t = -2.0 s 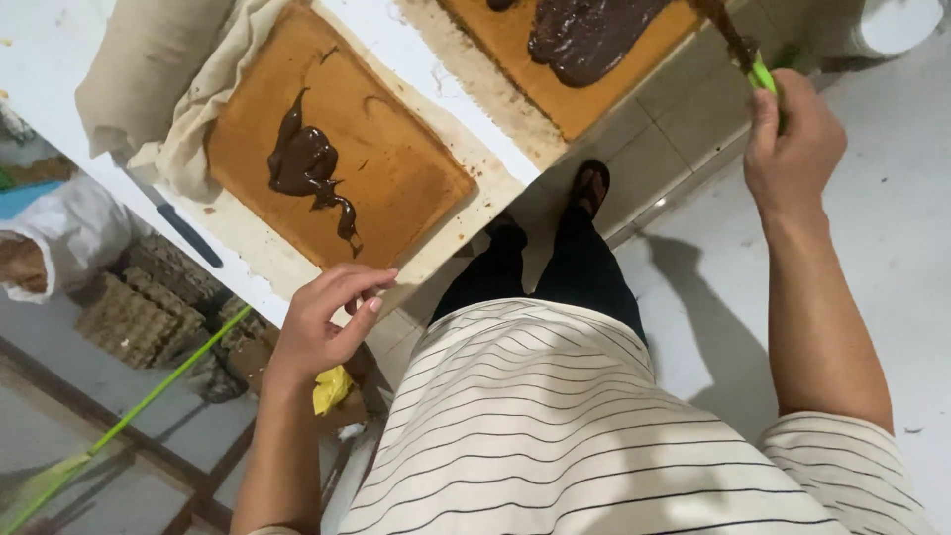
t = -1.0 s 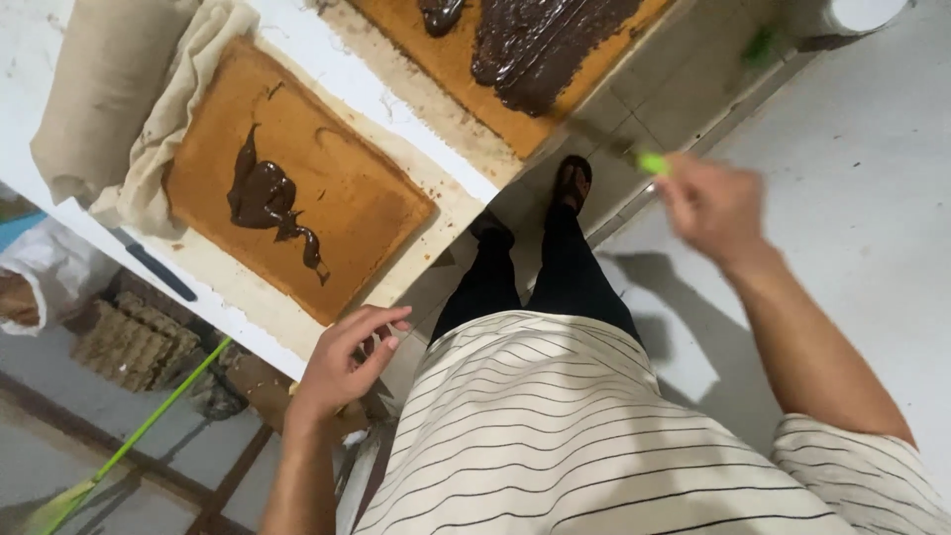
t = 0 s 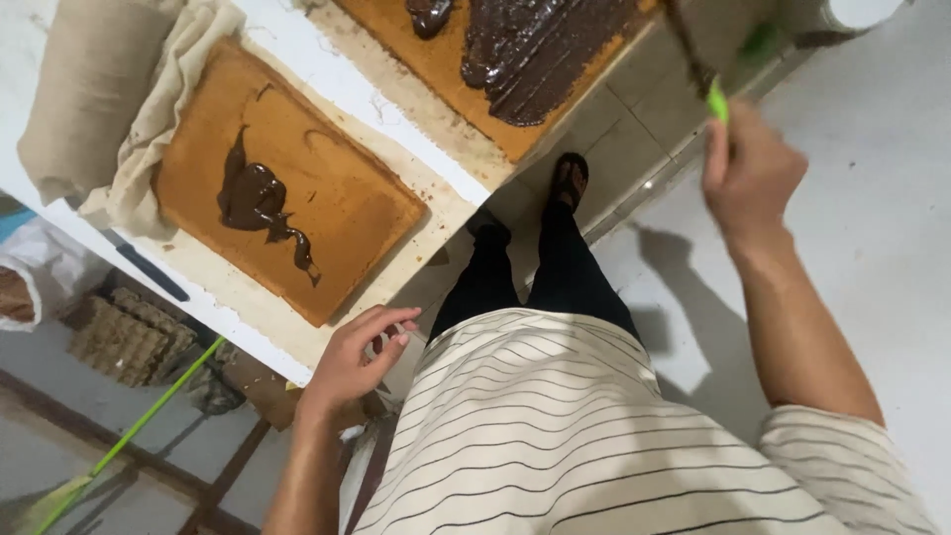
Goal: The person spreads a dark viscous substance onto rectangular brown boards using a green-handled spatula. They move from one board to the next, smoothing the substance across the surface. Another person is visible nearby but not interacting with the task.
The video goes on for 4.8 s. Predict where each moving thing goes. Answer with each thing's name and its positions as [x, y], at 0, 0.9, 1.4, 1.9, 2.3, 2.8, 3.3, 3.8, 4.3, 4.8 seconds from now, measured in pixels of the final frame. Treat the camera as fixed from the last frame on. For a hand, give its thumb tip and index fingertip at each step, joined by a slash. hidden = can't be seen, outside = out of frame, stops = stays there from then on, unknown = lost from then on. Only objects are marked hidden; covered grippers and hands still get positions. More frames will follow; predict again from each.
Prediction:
green-handled spatula: [698, 71] [617, 194] [575, 118] [632, 2] outside outside outside outside outside outside
left hand: [406, 334]/[421, 313] [390, 337]/[407, 330] [383, 364]/[392, 370] [380, 380]/[395, 383] [379, 381]/[396, 381] [380, 381]/[396, 380] [375, 386]/[391, 385] [386, 389]/[397, 389] [404, 372]/[418, 373] [406, 401]/[416, 401]
right hand: [724, 124]/[717, 118] [666, 214]/[659, 223] [637, 129]/[637, 123] [674, 40]/[672, 34] [698, 6]/[704, 0] [677, 14]/[687, 4] [631, 10]/[638, 13] [646, 32]/[660, 8] [580, 6]/[601, 2] outside

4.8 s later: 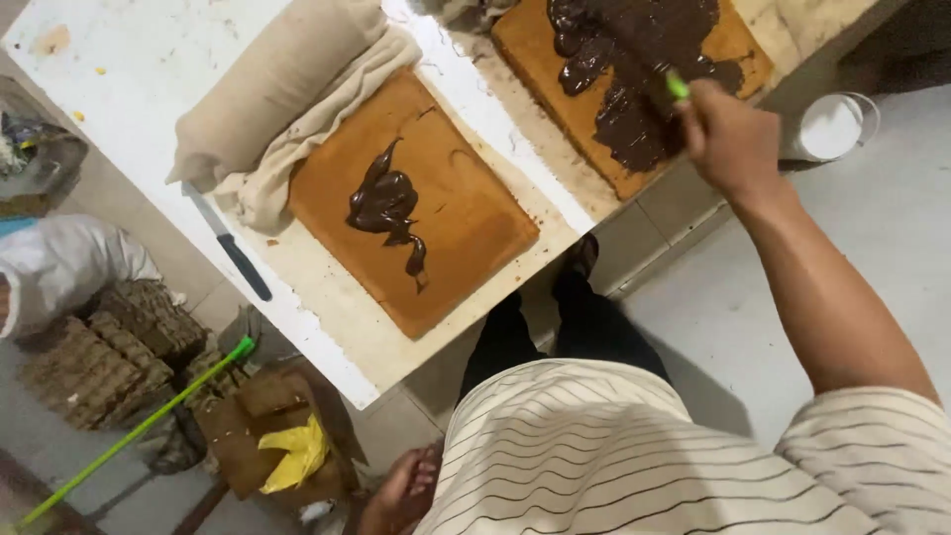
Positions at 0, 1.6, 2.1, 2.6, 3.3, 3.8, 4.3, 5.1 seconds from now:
green-handled spatula: [654, 68] [700, 255] [764, 208] [743, 223] [712, 247] [787, 208] [773, 189] [690, 195]
left hand: [421, 448]/[429, 453] [377, 431]/[384, 445] [381, 426]/[395, 437] [413, 454]/[423, 466] [416, 428]/[423, 437] [405, 423]/[411, 433] [411, 431]/[415, 439] [409, 428]/[416, 440]
right hand: [680, 98]/[689, 99] [729, 283]/[735, 307] [801, 240]/[812, 247] unknown

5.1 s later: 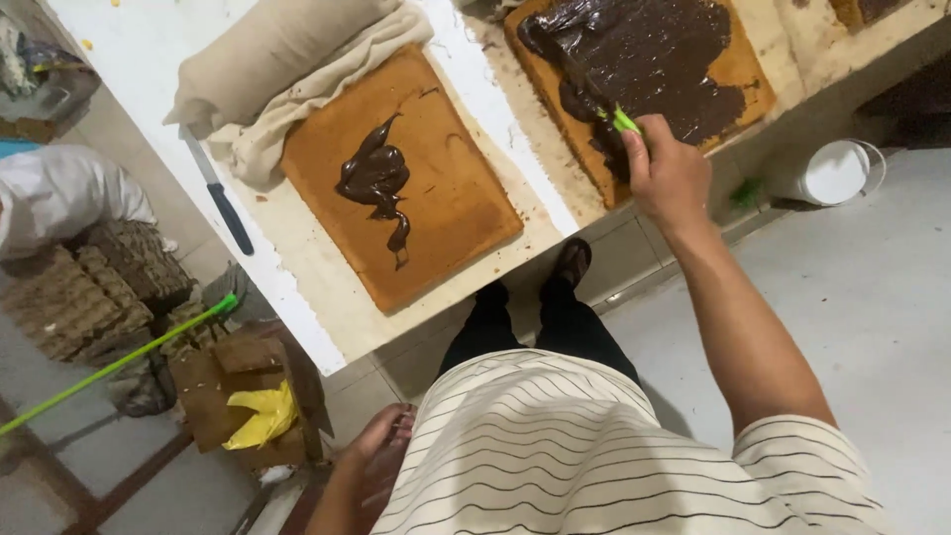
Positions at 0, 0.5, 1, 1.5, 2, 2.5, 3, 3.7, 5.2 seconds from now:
green-handled spatula: [605, 107] [676, 92] [667, 65] [680, 50] [666, 70] [684, 78] [711, 95] [722, 140] [771, 174]
left hand: [405, 404]/[417, 413] [382, 412]/[396, 422] [406, 430]/[426, 442] [440, 434]/[457, 438] [492, 445]/[504, 443] [506, 445]/[522, 438] [506, 436]/[522, 433] [508, 442]/[522, 440] [492, 423]/[501, 423]
right hand: [636, 126]/[637, 133] [722, 129]/[718, 129] [748, 95]/[722, 88] [751, 57]/[738, 51] [746, 47]/[725, 48] [770, 48]/[737, 53] [791, 74]/[759, 72] [797, 123]/[774, 126] [804, 207]/[798, 200]

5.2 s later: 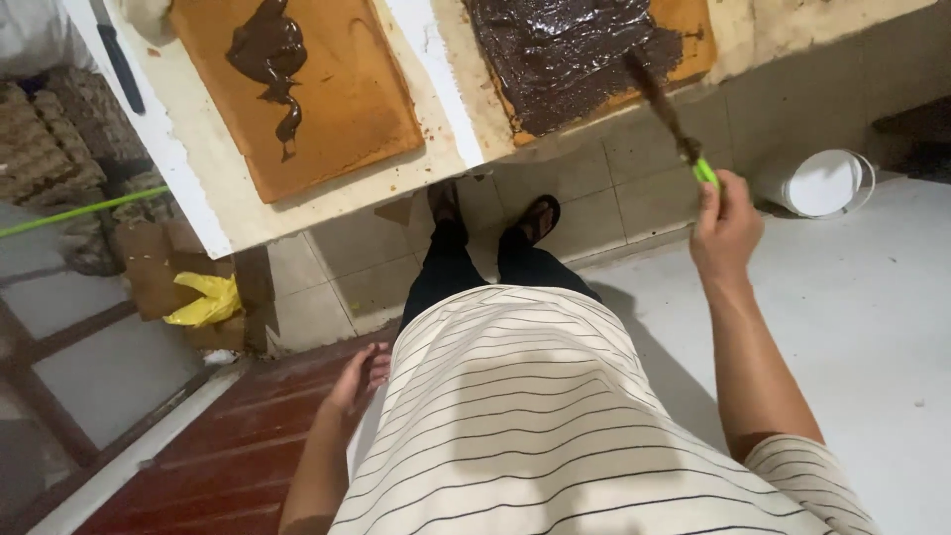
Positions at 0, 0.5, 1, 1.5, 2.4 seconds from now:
green-handled spatula: [684, 141] [640, 123] [699, 109] [686, 118] [664, 160]
left hand: [373, 343]/[389, 347] [368, 340]/[382, 346] [338, 324]/[351, 330] [298, 293]/[313, 302] [266, 275]/[282, 286]
right hand: [705, 184]/[703, 177] [671, 162]/[674, 164] [704, 160]/[699, 154] [685, 167]/[679, 162] [650, 209]/[650, 204]

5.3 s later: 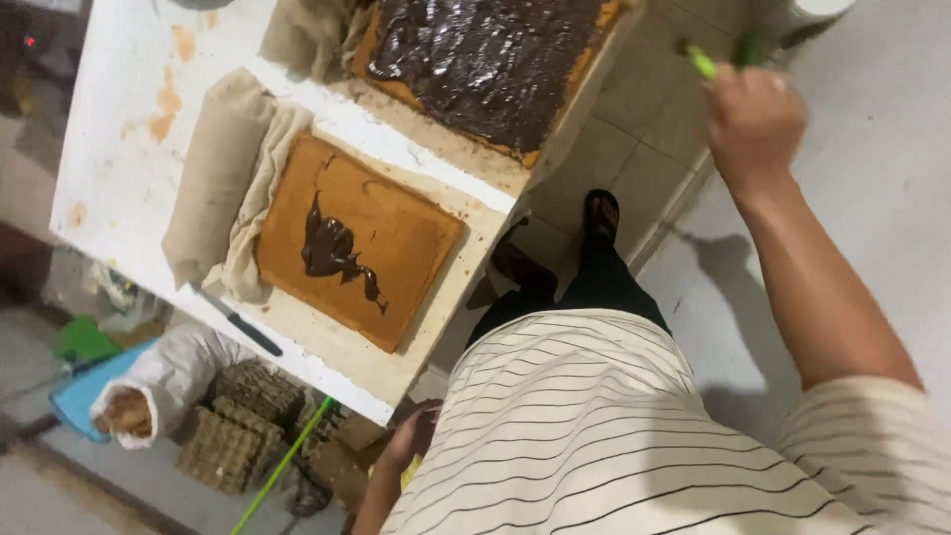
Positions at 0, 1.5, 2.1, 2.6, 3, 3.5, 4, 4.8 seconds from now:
green-handled spatula: [682, 45] [661, 77] [662, 107] [686, 77] [664, 77] [653, 100] [599, 170] [619, 81]
left hand: [428, 405]/[444, 403] [470, 398]/[486, 400] [462, 401]/[479, 403] [460, 407]/[476, 408] [459, 404]/[476, 405] [461, 403]/[475, 404] [447, 401]/[462, 405] [430, 396]/[448, 393]
right hand: [725, 82]/[723, 84] [705, 104]/[700, 90] [703, 131]/[697, 121] [719, 112]/[715, 100] [702, 109]/[698, 98] [696, 123]/[691, 115] [643, 187]/[633, 181] [654, 116]/[651, 101]

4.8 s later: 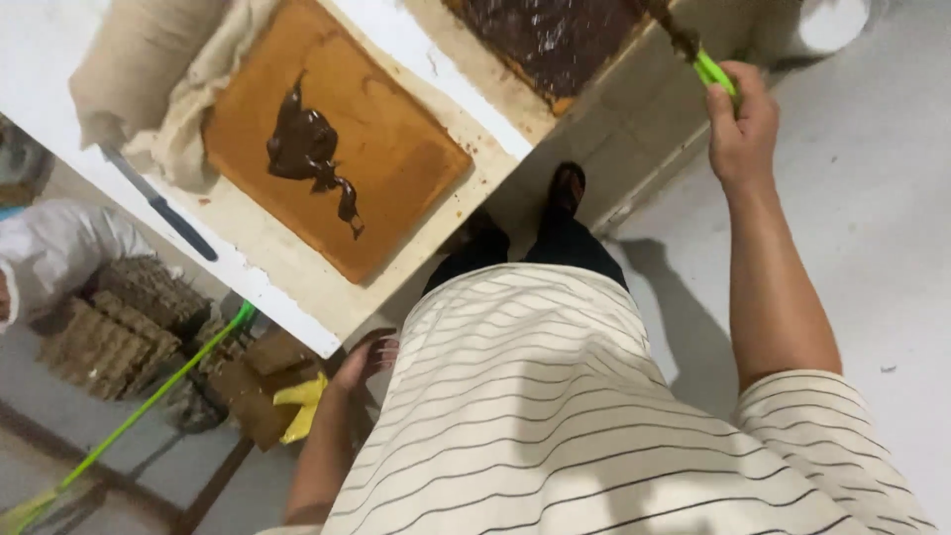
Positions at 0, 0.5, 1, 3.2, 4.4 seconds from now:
green-handled spatula: [687, 45] [670, 15] outside outside outside
left hand: [380, 333]/[398, 333] [387, 336]/[403, 339] [442, 306]/[456, 314] [540, 316]/[550, 321] [445, 345]/[465, 348]
right hand: [709, 96]/[709, 79] [710, 48]/[705, 31] outside outside outside

